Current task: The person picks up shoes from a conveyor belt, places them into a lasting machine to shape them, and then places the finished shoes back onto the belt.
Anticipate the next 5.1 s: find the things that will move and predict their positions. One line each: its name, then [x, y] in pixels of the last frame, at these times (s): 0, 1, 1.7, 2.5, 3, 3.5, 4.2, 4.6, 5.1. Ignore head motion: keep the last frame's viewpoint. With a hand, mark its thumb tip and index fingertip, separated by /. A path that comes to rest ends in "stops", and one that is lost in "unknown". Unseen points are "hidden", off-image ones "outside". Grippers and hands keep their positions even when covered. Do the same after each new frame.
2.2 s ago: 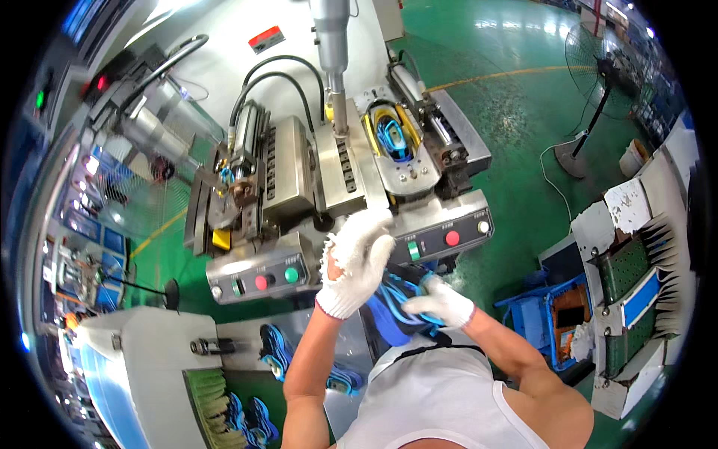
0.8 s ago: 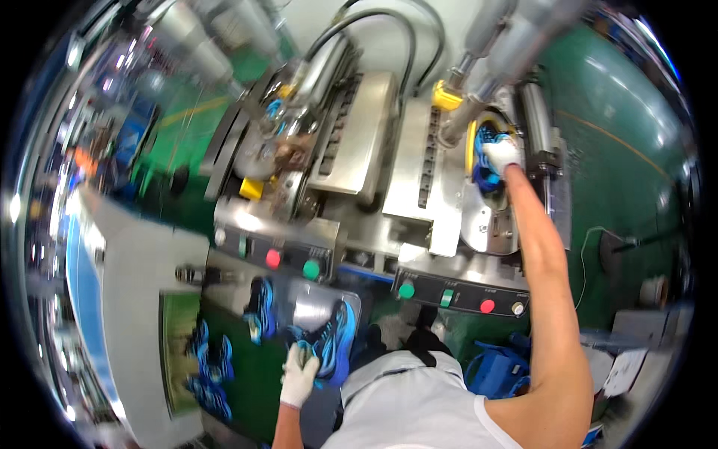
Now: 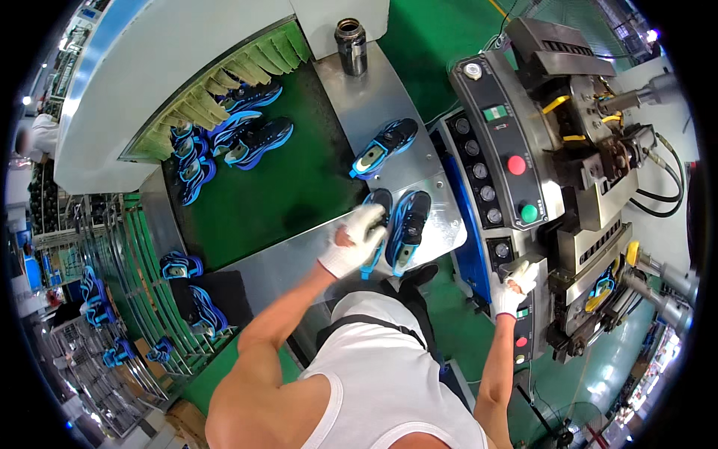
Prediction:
black and blue sneaker: [376, 224] [351, 230] stops
black and blue sneaker: [260, 143] [309, 186] [544, 294] [502, 257] [539, 277] [551, 266] [546, 265] [558, 273] [546, 269]
left hand: [379, 230]/[377, 208] [298, 197]/[288, 172] [352, 210]/[336, 192] [360, 206]/[351, 190] [396, 213]/[392, 201] [405, 214]/[401, 206] [404, 212]/[399, 206] [445, 206]/[448, 198] [558, 138]/[571, 127]
right hand: [491, 274]/[524, 259] [387, 239]/[404, 224] [549, 305]/[527, 284] [512, 302]/[508, 257] [538, 310]/[537, 276] [549, 303]/[548, 269] [548, 308]/[547, 272] [556, 313]/[556, 280] [541, 309]/[548, 279]

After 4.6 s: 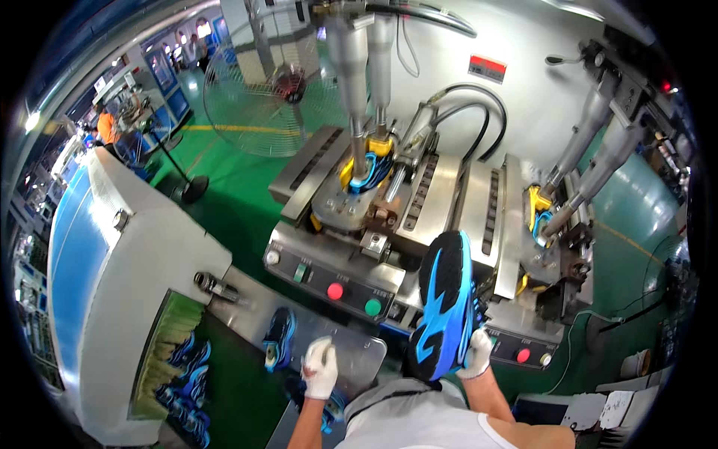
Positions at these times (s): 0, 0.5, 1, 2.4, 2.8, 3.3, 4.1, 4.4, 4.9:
black and blue sneaker: [543, 226] [543, 226] [543, 226] [543, 226] [543, 226] [543, 226] [543, 226] [543, 226] [506, 243]
black and blue sneaker: [332, 402] [332, 402] [332, 402] [332, 402] [332, 402] [329, 383] [332, 400] [333, 407] [333, 407]
black and blue sneaker: [447, 305] [440, 312] [457, 311] [358, 197] [369, 174] [369, 174] [369, 174] [369, 174] hidden
black and blue sneaker: [371, 171] [371, 171] [368, 190] [285, 437] [286, 420] [291, 426] stops
black and blue sneaker: [195, 428] [195, 428] [195, 428] [195, 428] [195, 428] [193, 430] [296, 367] [479, 359] [525, 379]
left hand: [331, 350]/[328, 344] [347, 232]/[348, 212] [368, 190]/[356, 175] [299, 439]/[282, 446] [311, 428]/[294, 425] [192, 424]/[190, 430] [326, 387]/[324, 378] [461, 325]/[473, 298] [502, 248]/[489, 227]
right hand: [470, 333]/[449, 312] [461, 342]/[452, 313] [472, 333]/[473, 310] [340, 213]/[347, 188] [383, 322]/[378, 293] [337, 381]/[341, 363] [320, 392]/[317, 368] [478, 381]/[477, 360] [514, 407]/[515, 398]

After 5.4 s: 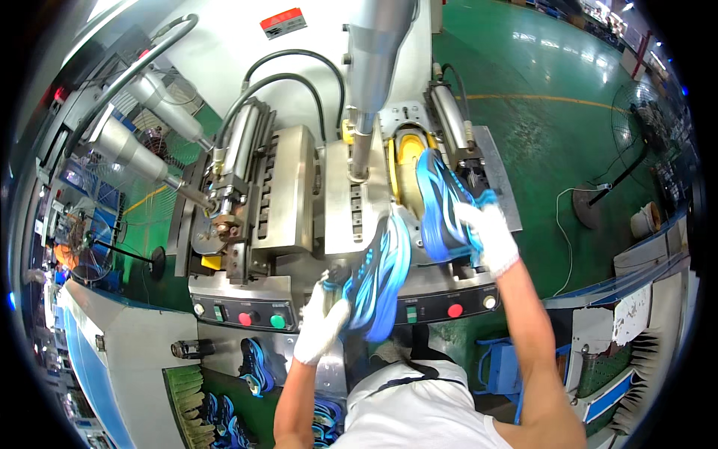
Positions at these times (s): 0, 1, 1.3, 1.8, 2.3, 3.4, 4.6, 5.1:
black and blue sneaker: [372, 275] [294, 405] [306, 388] [305, 381] [502, 394] hidden hidden hidden
black and blue sneaker: [326, 410] [326, 410] [326, 410] [328, 376] [520, 413] hidden hidden hidden
black and blue sneaker: [447, 208] [441, 151] stops
black and blue sneaker: [240, 430] [240, 430] [240, 430] [240, 430] [240, 430] [240, 430] [273, 411] [255, 372]
left hand: [344, 303]/[336, 275] [315, 408]/[296, 408] [330, 388]/[304, 393] [316, 395]/[298, 385] [479, 416]/[487, 387] [313, 369]/[310, 369] [246, 412]/[244, 417] [232, 382]/[221, 368]
right hand: [457, 211]/[459, 202] [379, 309]/[369, 279] [346, 372]/[337, 342] [342, 378]/[360, 375] [506, 428]/[508, 421] [473, 367]/[477, 350] [318, 390]/[322, 371] [279, 397]/[261, 365]

